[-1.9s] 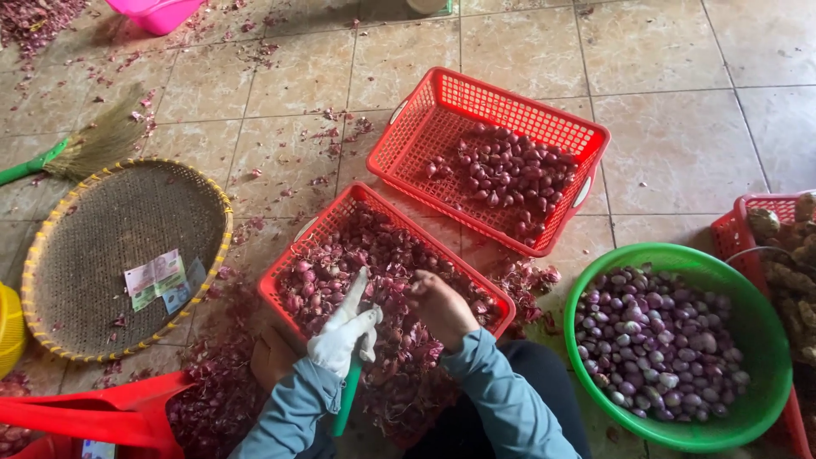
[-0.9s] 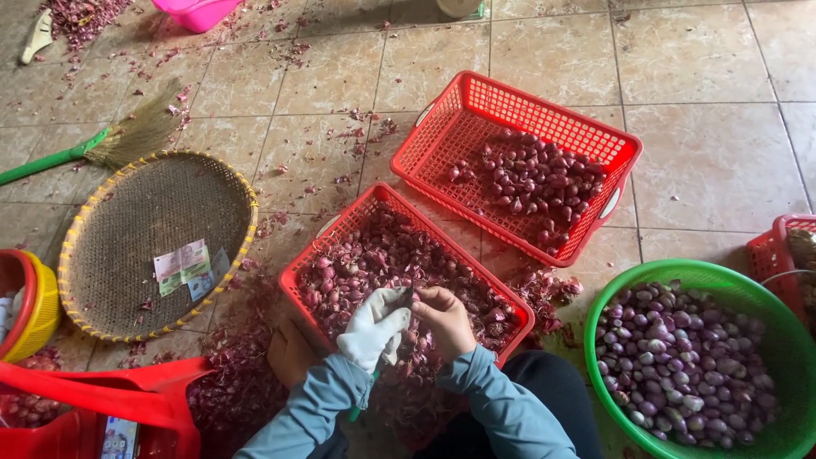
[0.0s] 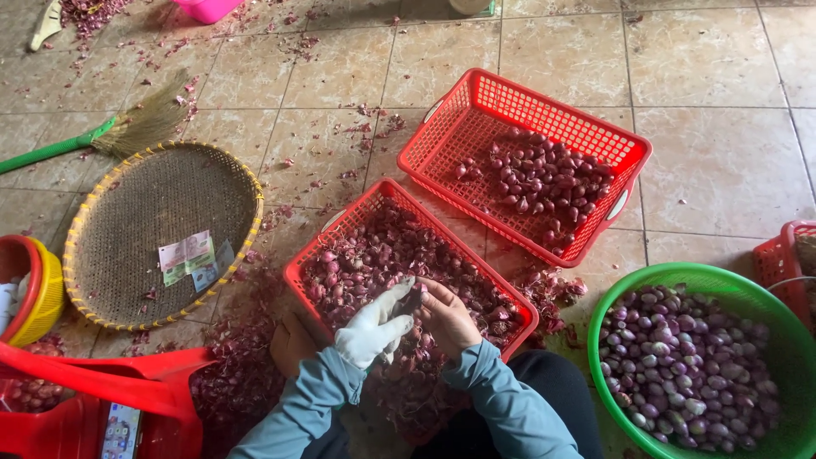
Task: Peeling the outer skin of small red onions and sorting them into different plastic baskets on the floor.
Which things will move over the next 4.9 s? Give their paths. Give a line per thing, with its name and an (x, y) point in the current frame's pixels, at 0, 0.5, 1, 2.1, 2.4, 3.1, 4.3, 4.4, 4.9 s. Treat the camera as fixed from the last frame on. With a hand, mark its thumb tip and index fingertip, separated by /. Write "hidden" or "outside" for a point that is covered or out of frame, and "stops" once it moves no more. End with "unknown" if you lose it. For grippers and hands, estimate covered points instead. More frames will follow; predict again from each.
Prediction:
left hand: (411, 320)/(409, 285) (402, 313)/(401, 278) (404, 318)/(408, 292) (429, 319)/(430, 288) (397, 305)/(398, 278) (400, 305)/(402, 280) (403, 314)/(407, 284) (409, 319)/(412, 286) (398, 303)/(400, 275)

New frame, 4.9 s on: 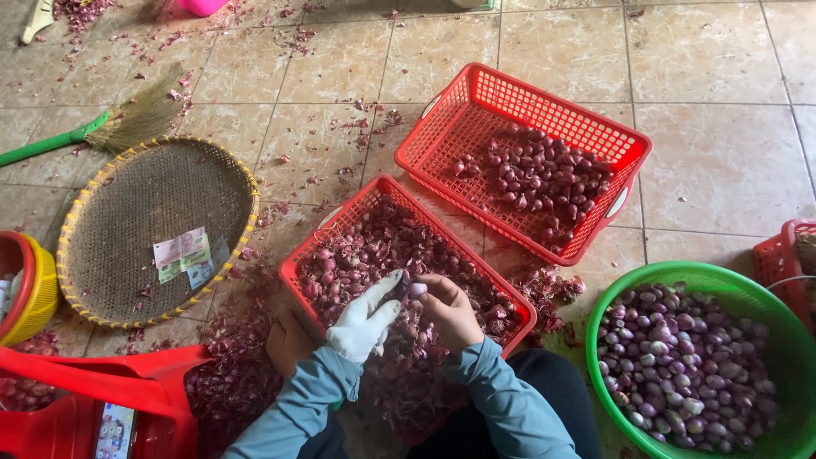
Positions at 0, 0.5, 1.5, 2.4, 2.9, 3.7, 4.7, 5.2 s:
green-handled knife: (362, 358) (357, 356) (367, 369) (365, 376) (362, 369) (364, 373) stops
small red onion: (417, 291) (416, 294) (422, 287) (420, 289) (678, 341) hidden hidden hidden
left hand: (396, 303)/(398, 275) (384, 298)/(383, 267) (409, 318)/(411, 280) (408, 315)/(408, 277) (390, 295)/(386, 268) (406, 313)/(402, 275) (389, 298)/(389, 266) (397, 302)/(398, 272)
right hand: (415, 297)/(416, 278) (417, 300)/(416, 281) (424, 292)/(421, 274) (424, 294)/(419, 276) (536, 312)/(545, 279) (430, 283)/(422, 271) (475, 252)/(477, 230) (459, 306)/(459, 294)

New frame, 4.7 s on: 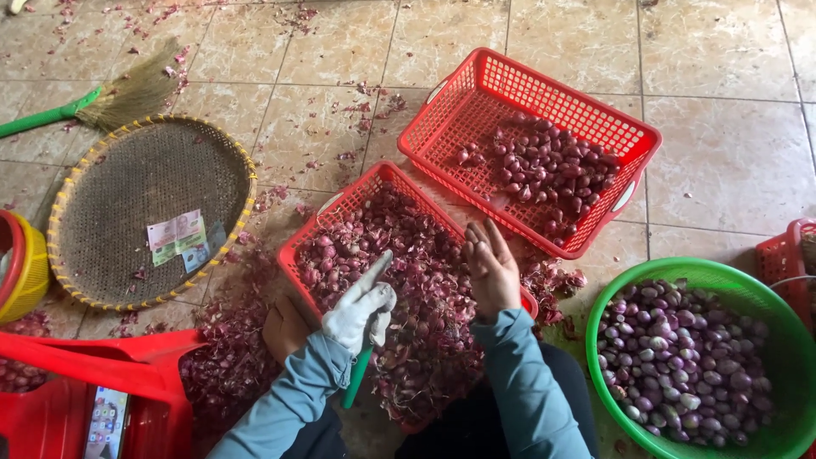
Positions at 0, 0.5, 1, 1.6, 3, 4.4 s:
green-handled knife: (362, 358) (364, 361) (366, 366) (364, 362) (351, 373) (358, 366)
small red onion: hidden (457, 280) (426, 281) (489, 266) hidden hidden
left hand: (386, 288)/(387, 255) (394, 293)/(396, 262) (410, 308)/(415, 275) (391, 292)/(393, 263) (386, 302)/(381, 272) (388, 300)/(392, 268)
right hand: (475, 244)/(478, 221) (455, 296)/(455, 285) (428, 289)/(424, 274) (496, 260)/(489, 250) (461, 285)/(449, 278) (466, 255)/(470, 239)

